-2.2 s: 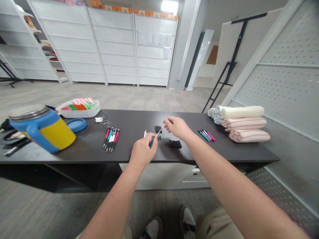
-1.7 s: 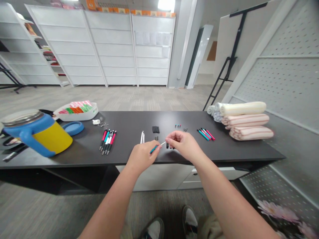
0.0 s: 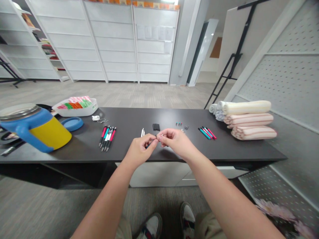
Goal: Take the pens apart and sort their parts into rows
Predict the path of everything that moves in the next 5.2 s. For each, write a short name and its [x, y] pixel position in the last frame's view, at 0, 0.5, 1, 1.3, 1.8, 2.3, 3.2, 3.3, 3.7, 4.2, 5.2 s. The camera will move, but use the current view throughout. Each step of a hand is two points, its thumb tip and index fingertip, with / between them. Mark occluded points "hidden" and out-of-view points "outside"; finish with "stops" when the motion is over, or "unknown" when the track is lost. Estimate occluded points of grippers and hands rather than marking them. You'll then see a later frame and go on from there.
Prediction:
teal pen barrel: [148, 144] [131, 136] [130, 137] [142, 139] [171, 138] [186, 131] [192, 136] [193, 136] [194, 137] [193, 139] [201, 135]
white ink refill: [156, 138] [152, 131] [145, 137] stops
left hand: [158, 141]/[158, 144] [134, 125]/[135, 128] [131, 124]/[134, 128] [138, 126]/[140, 129] [165, 134]/[170, 136] [161, 138]/[167, 137] [164, 134]/[176, 134] [165, 134]/[175, 134] [169, 137]/[171, 141] [171, 139]/[173, 144] [174, 143]/[174, 148]
right hand: [158, 137]/[158, 137] [157, 136]/[155, 138] [144, 147]/[147, 147] [153, 154]/[153, 145] [173, 135]/[172, 133] [190, 126]/[186, 125] [169, 142]/[169, 143] [174, 140]/[174, 140] [192, 136]/[193, 138] [189, 138]/[190, 139] [202, 136]/[205, 136]

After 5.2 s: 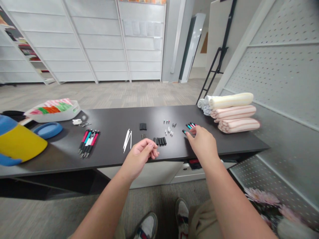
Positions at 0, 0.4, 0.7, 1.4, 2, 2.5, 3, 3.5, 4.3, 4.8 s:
teal pen barrel: [185, 132] [185, 130] [186, 128] [192, 131] [190, 130] stops
pink click pen: [94, 141] [94, 141] [94, 139] [101, 137] [149, 143] [148, 146] [151, 142] [148, 139] stops
black rubber pen grip: hidden hidden hidden hidden hidden [137, 148] [141, 143] [138, 140] stops
left hand: [154, 143]/[156, 149] [131, 134]/[135, 138] [97, 140]/[93, 138] [97, 143]/[97, 139] [136, 149]/[143, 144] [143, 149]/[143, 140] [137, 141]/[137, 148] [134, 138]/[134, 145] stops
right hand: [188, 133]/[190, 133] [189, 133]/[188, 133] [189, 131]/[188, 131] [187, 128]/[187, 127] [161, 141]/[159, 140] [163, 139]/[168, 149] [166, 136]/[169, 147] [163, 139]/[162, 144] [159, 141]/[160, 139] [160, 141]/[159, 140]

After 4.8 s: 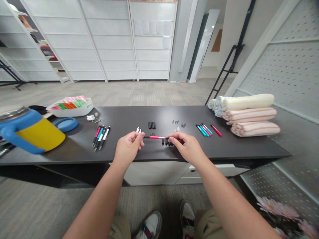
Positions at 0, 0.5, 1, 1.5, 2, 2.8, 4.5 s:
right hand: [170, 140]/[169, 139] [172, 138]/[170, 136] [173, 138]/[172, 137] [183, 126]/[183, 126] [182, 120]/[179, 120] [183, 120]/[179, 119] unknown

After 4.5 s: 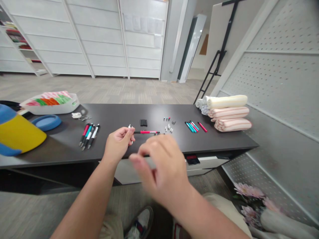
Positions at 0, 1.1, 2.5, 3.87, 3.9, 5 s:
pink click pen: [147, 132] [154, 135] [158, 138] [155, 133] [155, 133] [180, 127]
black rubber pen grip: [138, 132] [145, 134] [150, 135] [150, 129] [150, 129] [176, 124]
left hand: [135, 129]/[134, 136] [141, 130]/[140, 133] [145, 132]/[143, 135] [147, 139]/[148, 133] [148, 139]/[148, 133] [151, 140]/[149, 136]

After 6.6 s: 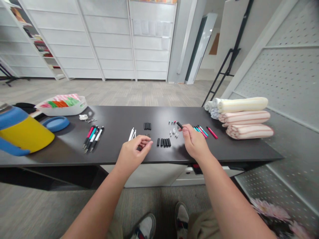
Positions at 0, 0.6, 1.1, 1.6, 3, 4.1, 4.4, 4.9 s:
pink click pen: [182, 127] [162, 146] [160, 149] stops
black rubber pen grip: [179, 125] [154, 145] [153, 148] [153, 148] [151, 150] [154, 149] stops
left hand: [150, 143]/[150, 142] [154, 149]/[156, 143] [155, 151]/[156, 150] [154, 150]/[155, 150] [156, 153]/[158, 150] [154, 152]/[155, 149] stops
right hand: [182, 130]/[179, 131] [160, 149]/[159, 146] [158, 151]/[159, 154] [159, 150]/[162, 156] [158, 150]/[163, 159] stops

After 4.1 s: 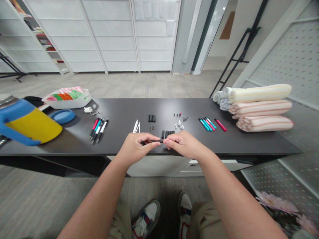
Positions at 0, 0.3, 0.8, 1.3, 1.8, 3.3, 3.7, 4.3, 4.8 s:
pink click pen: [164, 141] [165, 141] [165, 141] [165, 141] [181, 135] [184, 130] [185, 130] [184, 130] [176, 139]
black rubber pen grip: [159, 141] [159, 141] [159, 140] [159, 140] [147, 134] [163, 135] stops
left hand: [159, 144]/[159, 141] [159, 144]/[159, 141] [158, 143]/[157, 141] [157, 143]/[157, 140] [148, 137]/[148, 134] [157, 143]/[163, 139] [158, 144]/[163, 137] [158, 145]/[163, 137] [157, 140]/[158, 128]
right hand: [163, 142]/[169, 150] [164, 142]/[169, 150] [164, 142]/[169, 150] [165, 142]/[170, 150] [181, 136]/[184, 146] [179, 129]/[177, 133] [179, 129]/[178, 134] [178, 130]/[177, 135] [171, 139]/[171, 143]

